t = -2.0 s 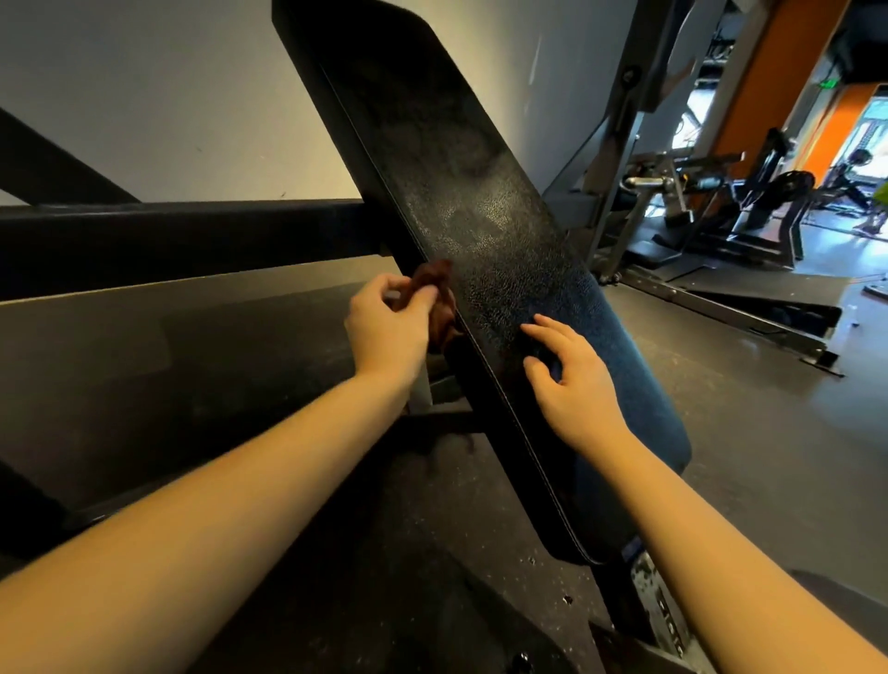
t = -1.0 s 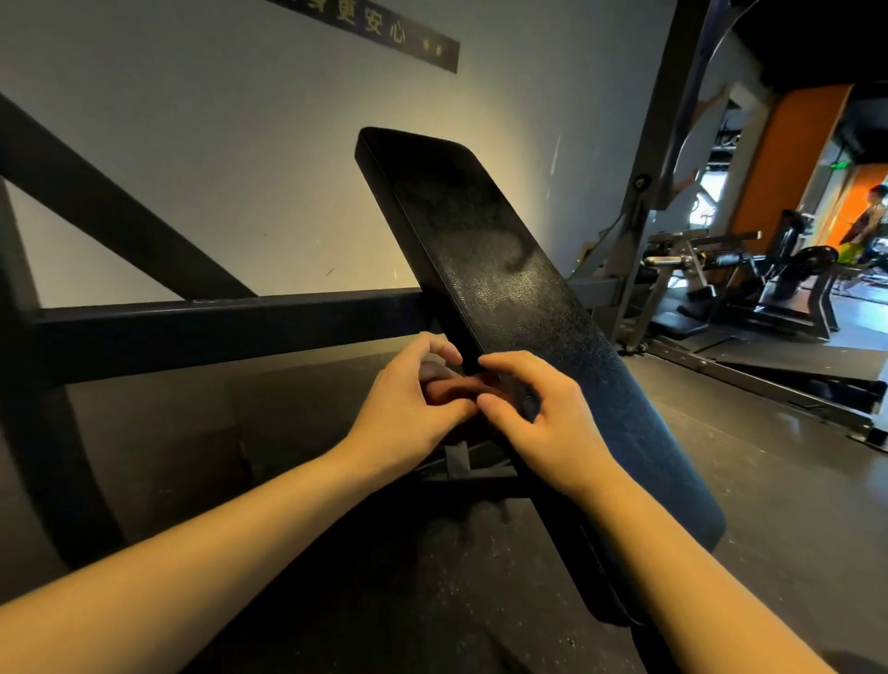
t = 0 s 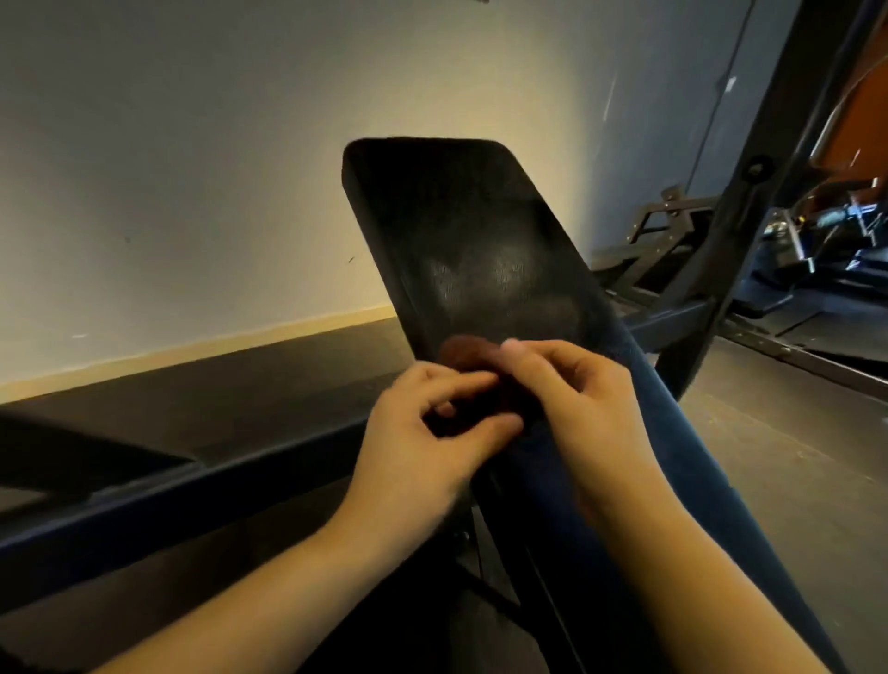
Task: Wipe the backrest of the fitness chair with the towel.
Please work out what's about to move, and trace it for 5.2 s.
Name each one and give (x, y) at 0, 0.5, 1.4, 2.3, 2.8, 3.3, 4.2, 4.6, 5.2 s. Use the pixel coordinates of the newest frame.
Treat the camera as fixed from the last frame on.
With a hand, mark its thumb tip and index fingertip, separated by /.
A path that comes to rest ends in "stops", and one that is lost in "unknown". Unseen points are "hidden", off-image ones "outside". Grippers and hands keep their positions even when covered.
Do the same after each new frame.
dark red towel: (475, 367) (564, 89) (364, 120) (361, 145) (359, 153) (364, 135) (479, 143) (454, 144) (474, 144)
left hand: (511, 419)/(504, 373) (603, 63)/(549, 73) (365, 103)/(380, 109) (370, 145)/(376, 145) (368, 153)/(373, 153) (374, 138)/(382, 133) (483, 141)/(482, 149) (459, 143)/(463, 147) (479, 139)/(478, 147)
right hand: (508, 356)/(496, 357) (573, 85)/(554, 107) (454, 141)/(507, 145) (431, 137)/(506, 151) (432, 136)/(506, 151) (432, 147)/(506, 151) (432, 148)/(504, 148) (433, 153)/(505, 150) (430, 142)/(505, 151)

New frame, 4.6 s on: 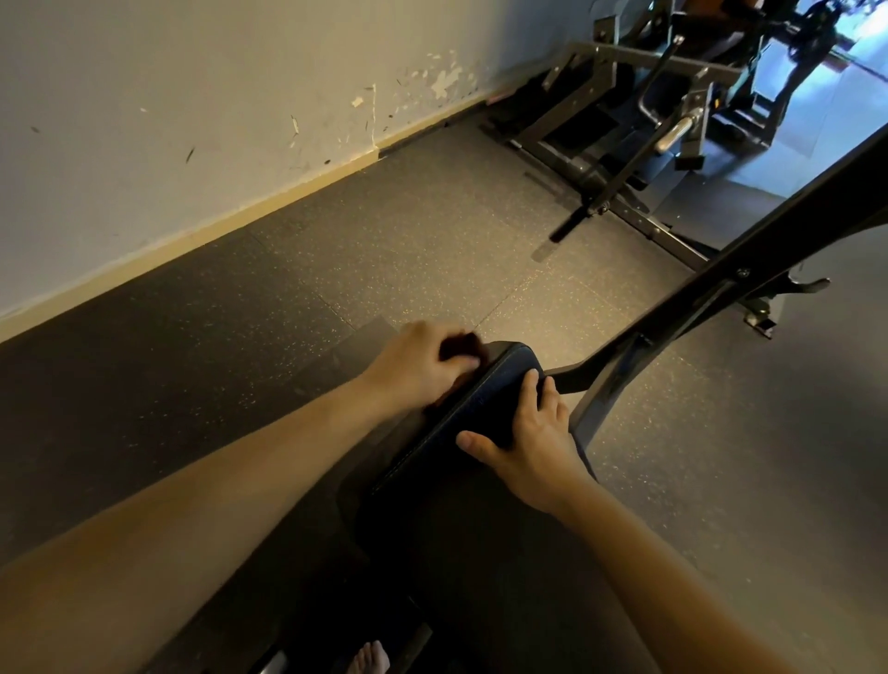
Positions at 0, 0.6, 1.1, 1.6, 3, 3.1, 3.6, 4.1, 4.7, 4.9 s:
dark red towel: (462, 349) (485, 334) (481, 336) (415, 345) (457, 368) (442, 388) (357, 501) (515, 496) (694, 443) (659, 425)
left hand: (474, 360)/(476, 354) (496, 337)/(491, 335) (487, 341)/(486, 336) (424, 330)/(421, 313) (443, 382)/(467, 363) (426, 400)/(456, 383) (341, 508)/(381, 486) (516, 500)/(490, 470) (703, 437)/(685, 424) (606, 439)/(576, 410)
right hand: (459, 434)/(532, 363) (459, 436)/(532, 366) (460, 435)/(533, 364) (463, 435)/(533, 362) (464, 437)/(532, 364) (465, 437)/(534, 363) (465, 438)/(530, 367) (572, 462)/(561, 447) (698, 427)/(686, 416) (647, 410)/(653, 404)

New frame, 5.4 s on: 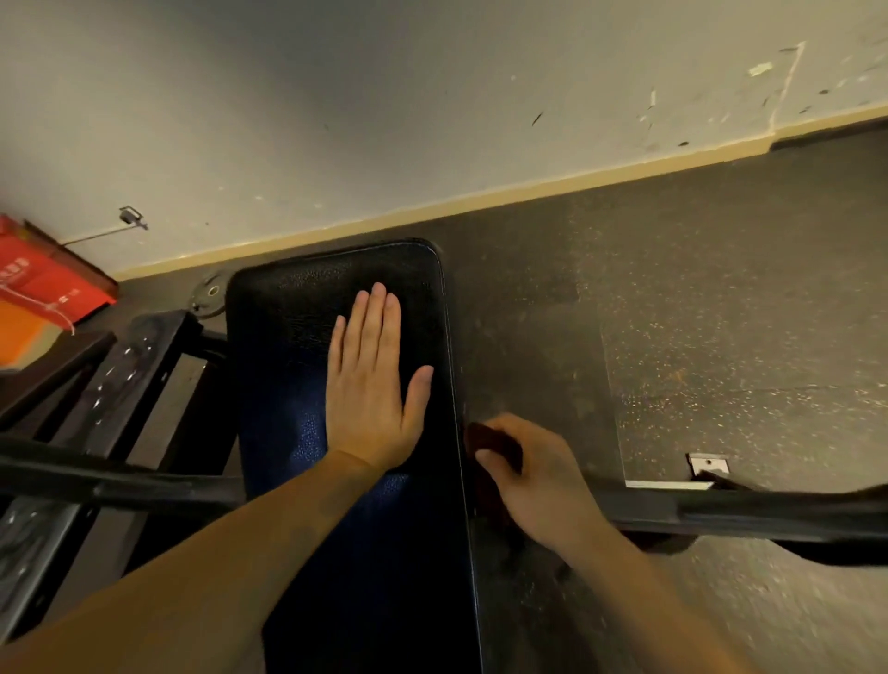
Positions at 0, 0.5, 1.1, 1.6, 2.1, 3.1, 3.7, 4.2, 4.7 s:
dark red towel: (488, 459) (489, 445) (468, 310) (469, 318) (477, 374) (493, 499) (492, 482) (497, 513) (504, 564)
right hand: (478, 449)/(470, 443) (474, 424)/(467, 414) (465, 298)/(459, 289) (461, 306)/(455, 294) (470, 358)/(463, 351) (477, 478)/(471, 470) (478, 458)/(475, 453) (483, 485)/(477, 480) (485, 541)/(475, 538)

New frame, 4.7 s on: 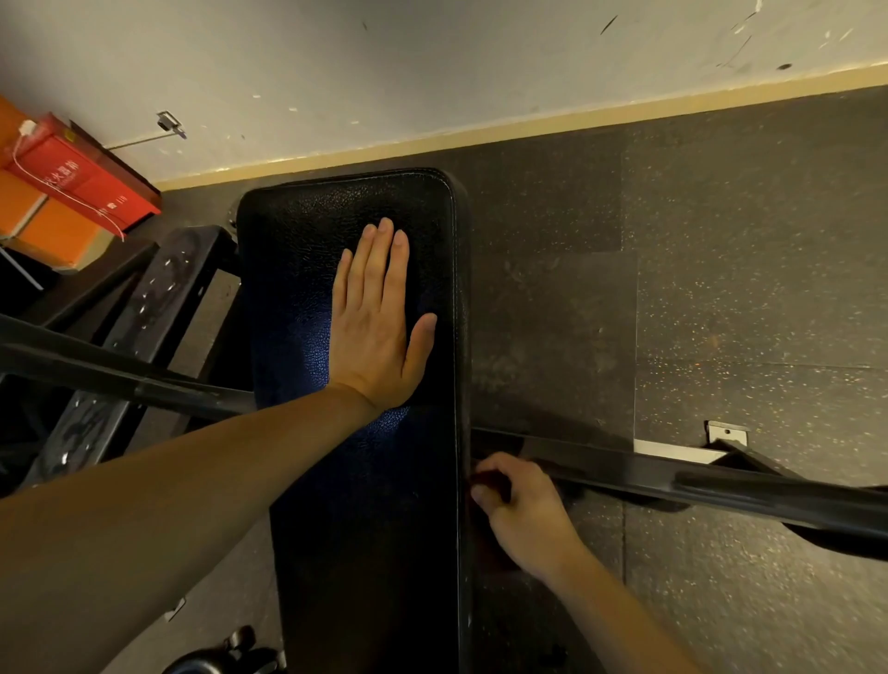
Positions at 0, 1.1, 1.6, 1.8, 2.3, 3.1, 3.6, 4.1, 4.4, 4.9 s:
dark red towel: (486, 507) (481, 336) (483, 387) (484, 384) (481, 314) (482, 303) (481, 386) (480, 435) (476, 410) (498, 442)
left hand: (426, 303)/(393, 236) (425, 305)/(392, 237) (426, 304)/(392, 236) (425, 303)/(393, 236) (426, 304)/(393, 235) (427, 305)/(393, 235) (426, 303)/(393, 234) (426, 303)/(392, 236) (427, 305)/(395, 236) (420, 369)/(384, 306)
right hand: (470, 484)/(461, 480) (473, 305)/(467, 296) (469, 356)/(463, 352) (474, 352)/(467, 346) (472, 288)/(466, 280) (479, 306)/(481, 284) (470, 378)/(470, 364) (473, 433)/(481, 418) (473, 416)/(475, 405) (513, 426)/(504, 388)

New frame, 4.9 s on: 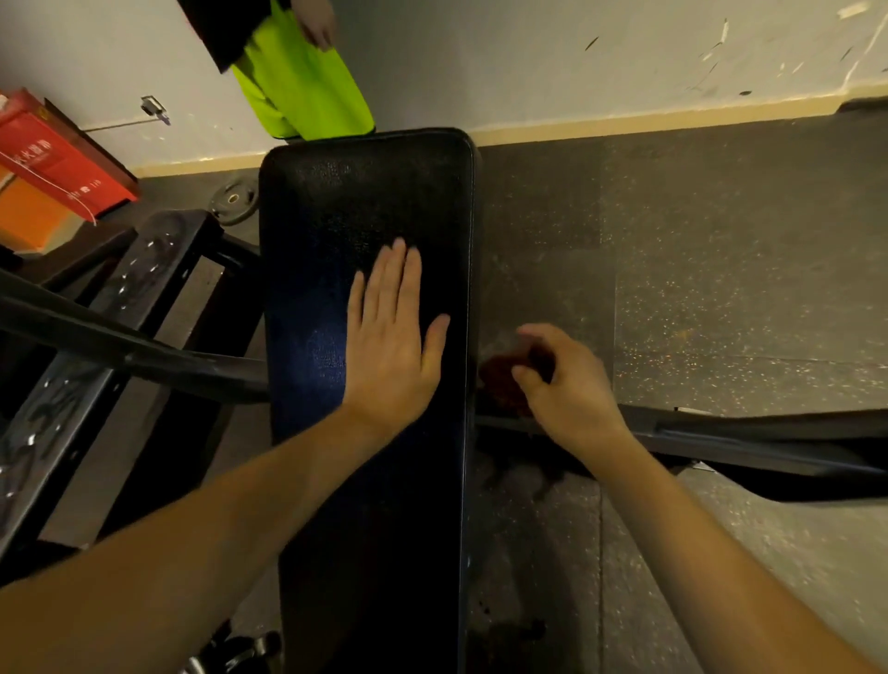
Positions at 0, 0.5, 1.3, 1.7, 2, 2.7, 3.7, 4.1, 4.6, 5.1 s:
dark red towel: (506, 381) (487, 395) (486, 370) (514, 445) (507, 466) (483, 554) (483, 472) (479, 547) (480, 513) (480, 521)
left hand: (438, 311)/(408, 251) (446, 370)/(418, 313) (448, 372)/(418, 312) (448, 371)/(419, 314) (447, 371)/(419, 314) (446, 451)/(425, 393) stops
right hand: (520, 366)/(513, 333) (484, 386)/(484, 374) (490, 366)/(486, 367) (520, 450)/(522, 435) (527, 460)/(519, 454) (480, 531)/(475, 528) (480, 452)/(474, 438) (478, 526)/(471, 518) (480, 492)/(473, 484) (477, 504)/(470, 492)

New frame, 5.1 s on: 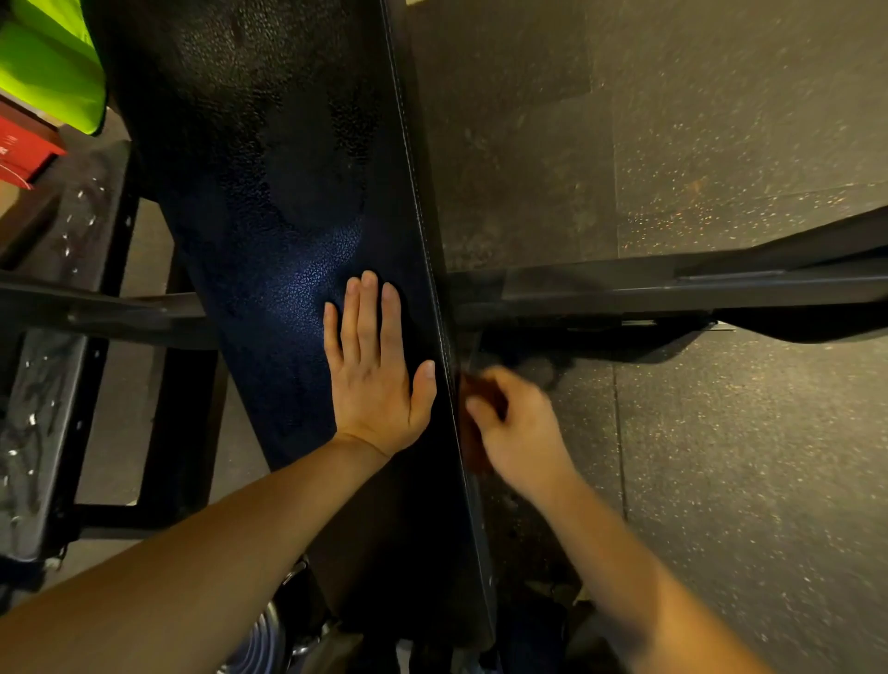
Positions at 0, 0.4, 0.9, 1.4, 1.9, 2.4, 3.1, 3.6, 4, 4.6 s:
dark red towel: (476, 417) (470, 387) (478, 435) (487, 489) (499, 483) (483, 436) (470, 370) (475, 418) (543, 548) (504, 590)
left hand: (428, 350)/(381, 283) (426, 349)/(381, 282) (427, 348)/(382, 283) (428, 348)/(382, 283) (427, 350)/(383, 283) (427, 349)/(382, 283) (427, 347)/(382, 282) (430, 350)/(385, 281) (437, 422)/(402, 352) (454, 469)/(405, 418)
right hand: (471, 399)/(461, 389) (468, 366)/(458, 355) (474, 413)/(465, 402) (480, 476)/(474, 471) (495, 456)/(493, 455) (484, 440)/(482, 433) (476, 364)/(481, 363) (476, 420)/(475, 416) (540, 550)/(568, 526) (495, 577)/(489, 574)

